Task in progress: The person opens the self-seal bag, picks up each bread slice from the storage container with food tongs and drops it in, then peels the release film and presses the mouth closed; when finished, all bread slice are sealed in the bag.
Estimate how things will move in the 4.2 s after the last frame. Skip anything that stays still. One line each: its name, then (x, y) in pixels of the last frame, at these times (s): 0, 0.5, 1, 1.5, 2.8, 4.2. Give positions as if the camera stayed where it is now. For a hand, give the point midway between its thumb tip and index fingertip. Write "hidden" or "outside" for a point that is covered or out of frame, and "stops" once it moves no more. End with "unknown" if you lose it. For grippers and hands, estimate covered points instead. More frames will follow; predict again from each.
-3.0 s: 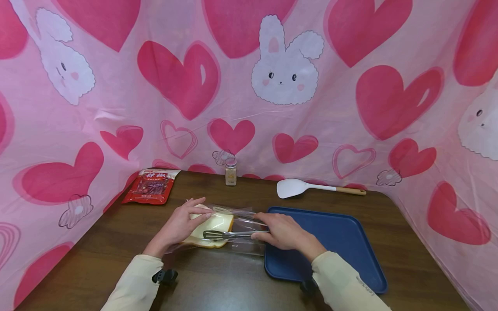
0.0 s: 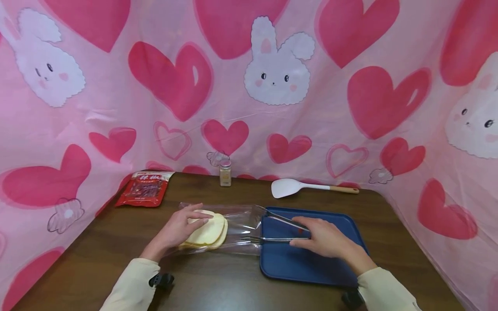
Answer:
metal food tongs: (280, 231) (342, 221) (404, 256) (412, 264) (406, 276) (406, 276)
clear self-seal bag: (215, 230) (213, 232) (213, 232) (216, 232) (214, 218) (227, 205)
white bread slice: (202, 227) (202, 227) (202, 227) (202, 227) (199, 218) (224, 218)
white bread slice: (206, 241) (206, 241) (206, 241) (206, 241) (210, 225) (230, 195)
left hand: (208, 222) (211, 220) (213, 199) (218, 211) (209, 191) (199, 193)
right hand: (292, 234) (352, 233) (421, 273) (425, 288) (373, 246) (261, 205)

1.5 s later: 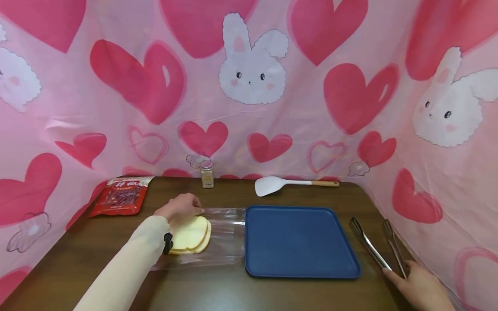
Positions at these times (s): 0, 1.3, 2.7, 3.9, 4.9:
metal food tongs: (387, 254) (378, 268) stops
clear self-seal bag: (198, 236) (195, 222) (207, 208) (200, 221) (194, 218)
white bread slice: (185, 232) (180, 224) (203, 222) (196, 237) (192, 238)
white bread slice: (191, 246) (191, 231) (209, 199) (195, 215) (189, 214)
left hand: (200, 214) (189, 195) (178, 198) (177, 188) (172, 178)
right hand: (401, 274) (351, 239) (242, 206) (231, 213) (209, 186)

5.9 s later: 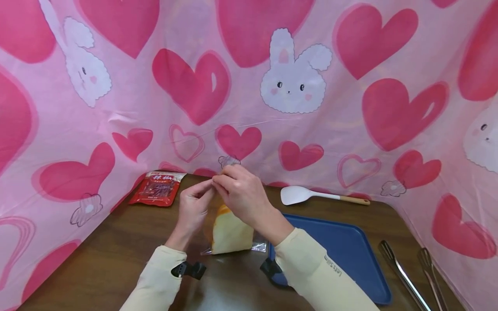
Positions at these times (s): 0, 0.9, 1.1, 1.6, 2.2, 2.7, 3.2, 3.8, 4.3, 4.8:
white bread slice: (223, 210) (221, 213) (221, 213) (228, 207) (234, 206) (233, 205) (232, 206) stops
thin clear release film strip: hidden hidden hidden (232, 172) (248, 170) (264, 170) (280, 169) (298, 170) (314, 170) (354, 185)
left hand: (216, 183) (219, 183) (221, 182) (220, 179) (214, 179) (211, 178) (210, 178) (209, 178) stops
right hand: (210, 183) (222, 178) (226, 177) (236, 169) (262, 166) (286, 164) (312, 162) (341, 162) (364, 163) (393, 165)

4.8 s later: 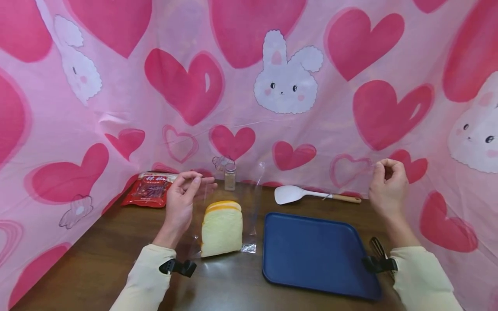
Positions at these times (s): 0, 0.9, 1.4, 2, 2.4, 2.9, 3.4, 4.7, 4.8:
thin clear release film strip: (345, 183) (402, 235) (432, 297) (390, 274) (386, 279) (385, 279) hidden (384, 285) (384, 285)
right hand: (381, 164) (436, 224) (444, 268) (391, 248) (380, 243) (374, 237) (320, 207) (264, 185) (265, 186)

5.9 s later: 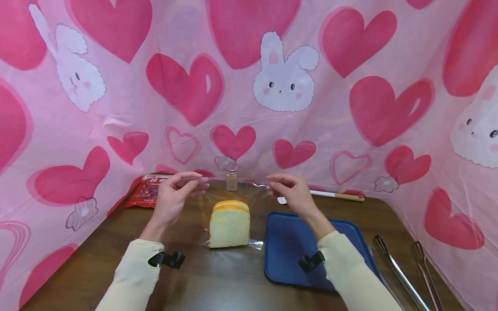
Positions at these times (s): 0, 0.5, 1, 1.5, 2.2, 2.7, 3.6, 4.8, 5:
right hand: (269, 181) (270, 182) (271, 181) (271, 181) (277, 170) (219, 183) (218, 194) (264, 190) (271, 191)

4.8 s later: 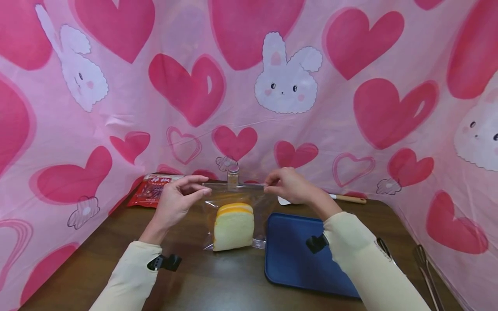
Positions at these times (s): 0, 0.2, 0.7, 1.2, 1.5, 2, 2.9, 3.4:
clear self-seal bag: (237, 216) (237, 216) (237, 216) (237, 215) (237, 215) (236, 215) (231, 216) (227, 229)
white bread slice: (233, 231) (234, 231) (234, 231) (235, 231) (235, 231) (233, 229) (228, 227) (222, 237)
left hand: (207, 186) (206, 186) (205, 185) (206, 193) (209, 215) (207, 219) (204, 208) (203, 221)
right hand: (264, 192) (271, 193) (275, 192) (275, 188) (276, 191) (265, 216) (264, 216) (257, 229)

